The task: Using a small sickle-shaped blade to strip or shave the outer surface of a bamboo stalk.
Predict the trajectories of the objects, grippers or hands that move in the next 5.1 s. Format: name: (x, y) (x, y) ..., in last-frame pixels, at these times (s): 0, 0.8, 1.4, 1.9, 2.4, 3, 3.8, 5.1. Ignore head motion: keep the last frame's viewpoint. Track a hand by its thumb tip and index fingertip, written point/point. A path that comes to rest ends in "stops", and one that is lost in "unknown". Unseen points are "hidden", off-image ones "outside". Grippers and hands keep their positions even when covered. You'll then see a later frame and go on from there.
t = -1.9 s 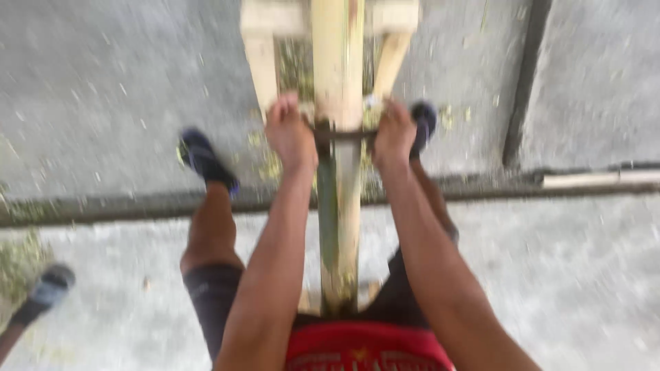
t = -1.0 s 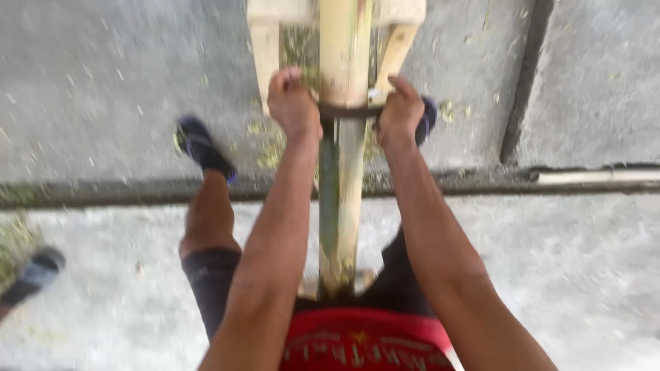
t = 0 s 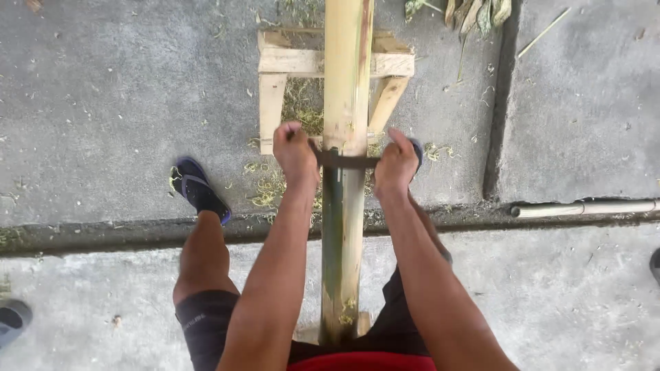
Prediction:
curved sickle blade: (334, 160) (336, 131) (350, 131) (320, 85) (335, 117) (334, 98) (337, 102) (259, 233)
left hand: (301, 112)/(299, 110) (306, 102)/(305, 102) (329, 120)/(319, 103) (310, 116)/(308, 116) (320, 122)/(310, 125) (324, 113)/(317, 117) (327, 119)/(317, 126) (255, 255)/(264, 263)
right hand: (392, 132)/(390, 113) (399, 130)/(393, 122) (410, 114)/(406, 104) (424, 105)/(424, 100) (378, 110)/(382, 90) (376, 114)/(381, 121) (382, 114)/(387, 122) (307, 250)/(306, 239)

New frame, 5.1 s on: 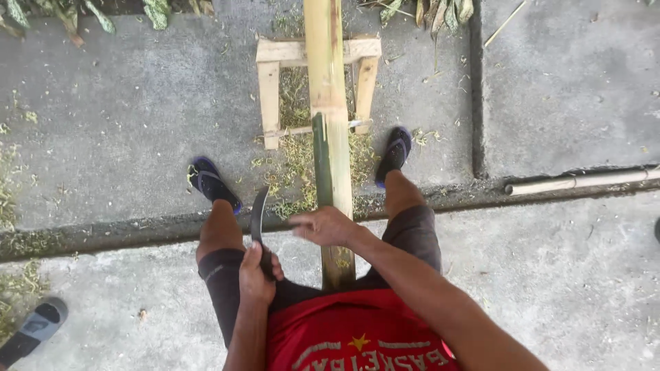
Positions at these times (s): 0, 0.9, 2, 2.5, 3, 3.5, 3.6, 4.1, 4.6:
curved sickle blade: (257, 225) (273, 206) (262, 211) (251, 208) (284, 213) (288, 208) (288, 207) (311, 215) (310, 207)
long, partly shaved bamboo stalk: (329, 107) (329, 107) (329, 107) (329, 107) (329, 107) (329, 107) (340, 108) (332, 100) (332, 85)
left hand: (254, 244)/(263, 252) (274, 226)/(272, 230) (268, 231)/(266, 231) (274, 236)/(264, 234) (302, 233)/(299, 230) (302, 218)/(299, 218) (301, 218)/(302, 219) (316, 219)/(324, 218) (319, 219)/(319, 224)
right hand: (297, 231)/(297, 225) (341, 230)/(342, 231) (346, 231)/(344, 223) (349, 241)/(349, 224) (355, 231)/(353, 218) (336, 232)/(358, 203) (327, 227)/(356, 197) (315, 204)/(354, 172) (323, 201)/(341, 162)

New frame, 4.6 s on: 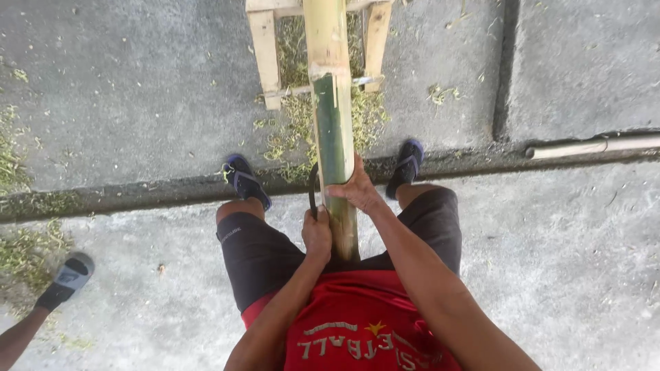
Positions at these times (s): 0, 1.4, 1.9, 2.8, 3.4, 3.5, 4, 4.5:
curved sickle blade: (312, 196) (289, 214) (298, 215) (299, 209) (334, 225) (347, 233) (339, 177) (335, 118)
long, partly shaved bamboo stalk: (329, 69) (341, 119) stops
left hand: (321, 209)/(322, 213) (290, 242)/(288, 243) (292, 241)/(291, 246) (292, 229)/(291, 233) (316, 240)/(314, 245) (328, 243)/(326, 244) (330, 189)/(321, 192) (325, 124)/(315, 129)
right hand: (325, 192)/(346, 148) (424, 276)/(422, 272) (442, 257)/(441, 252) (448, 256)/(447, 252) (461, 239)/(464, 229) (421, 232)/(429, 213) (372, 176)/(373, 166) (362, 113)/(366, 114)

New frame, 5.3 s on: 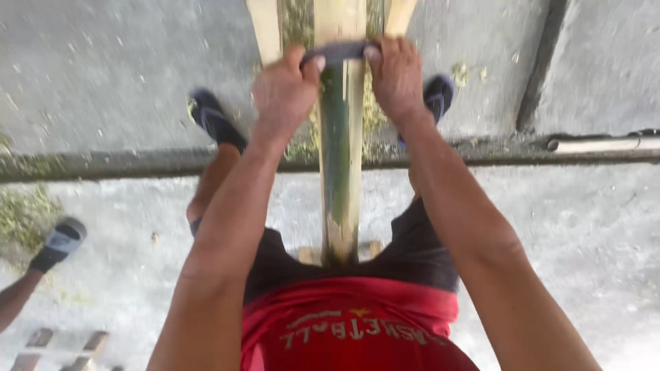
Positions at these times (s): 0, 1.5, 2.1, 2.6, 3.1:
curved sickle blade: (330, 52) (330, 57) (330, 112) (331, 127) (330, 136)
left hand: (320, 78)/(308, 79) (319, 68)/(309, 79) (321, 112)/(309, 119) (324, 116)/(313, 122) (318, 139)/(306, 142)
right hand: (370, 65)/(376, 54) (368, 59)/(374, 60) (365, 104)/(373, 104) (368, 108)/(375, 110) (362, 128)/(368, 123)

